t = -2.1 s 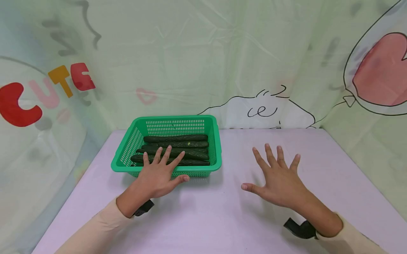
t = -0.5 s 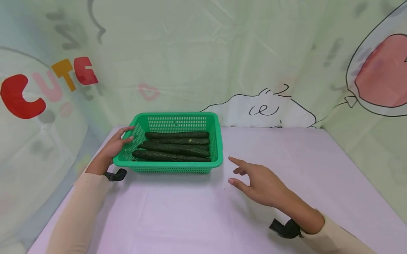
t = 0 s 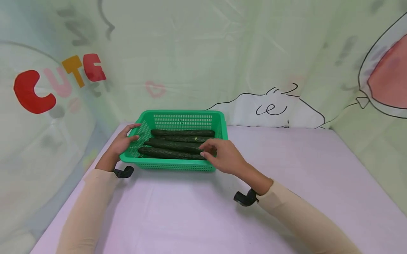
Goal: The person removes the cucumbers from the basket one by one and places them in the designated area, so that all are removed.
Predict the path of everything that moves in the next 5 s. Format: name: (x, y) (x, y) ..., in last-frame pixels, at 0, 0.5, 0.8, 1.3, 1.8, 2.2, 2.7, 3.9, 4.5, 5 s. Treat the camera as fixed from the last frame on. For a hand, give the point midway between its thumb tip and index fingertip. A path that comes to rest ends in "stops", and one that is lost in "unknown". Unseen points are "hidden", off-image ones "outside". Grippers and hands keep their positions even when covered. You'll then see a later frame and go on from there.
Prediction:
right hand: (211, 153) (197, 147) (198, 145) (199, 147) (199, 148) (200, 148) (202, 146) (192, 149) (195, 146) (197, 141)

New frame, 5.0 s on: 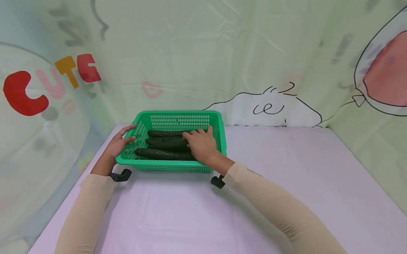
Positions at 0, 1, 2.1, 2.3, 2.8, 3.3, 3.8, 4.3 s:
dark green cucumber: (179, 144) (215, 126) (257, 116) (261, 117) (261, 129) (259, 132) stops
right hand: (195, 141) (235, 123) (275, 113) (280, 114) (276, 125) (275, 130) (272, 126) (218, 141)

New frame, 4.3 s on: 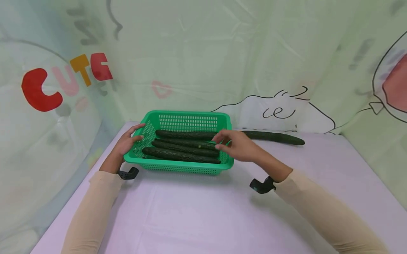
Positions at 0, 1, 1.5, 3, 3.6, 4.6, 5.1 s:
dark green cucumber: (180, 156) (180, 156) (180, 155) (183, 155) (184, 154) (191, 144) (214, 130)
right hand: (226, 143) (205, 157) (204, 158) (201, 156) (200, 155) (211, 137) (236, 128)

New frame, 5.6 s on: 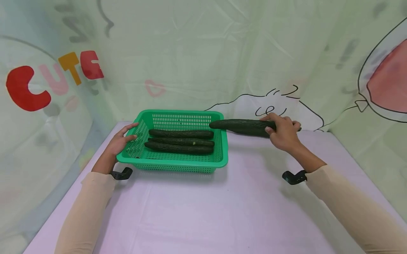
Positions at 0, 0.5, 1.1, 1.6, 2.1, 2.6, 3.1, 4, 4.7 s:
dark green cucumber: hidden (265, 124) (260, 133) (259, 137) (259, 137) (258, 138) (255, 137) (258, 139) (258, 139)

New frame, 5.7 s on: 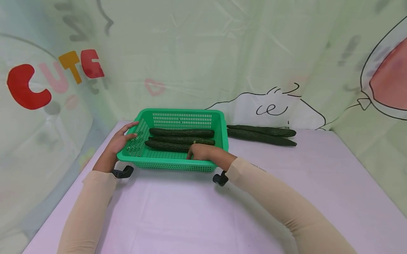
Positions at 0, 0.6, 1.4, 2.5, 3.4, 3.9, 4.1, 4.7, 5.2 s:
dark green cucumber: hidden (180, 158) (179, 155) (175, 147) (192, 134) (236, 125) (251, 125) (268, 129) (258, 140)
right hand: (198, 162) (197, 159) (191, 155) (188, 145) (214, 130) (256, 124) (269, 124) (285, 129) (270, 139)

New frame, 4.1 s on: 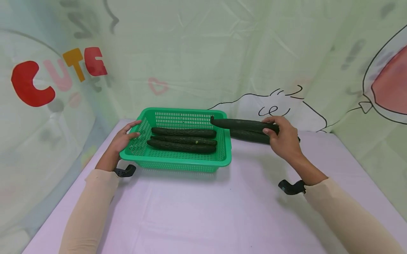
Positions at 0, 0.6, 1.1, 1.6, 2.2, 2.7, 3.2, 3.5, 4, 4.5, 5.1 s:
dark green cucumber: (254, 126) (271, 131) (260, 141) (257, 142) stops
right hand: (273, 126) (288, 130) (272, 141) (269, 141) (268, 144) (250, 136) (208, 154) (204, 152) stops

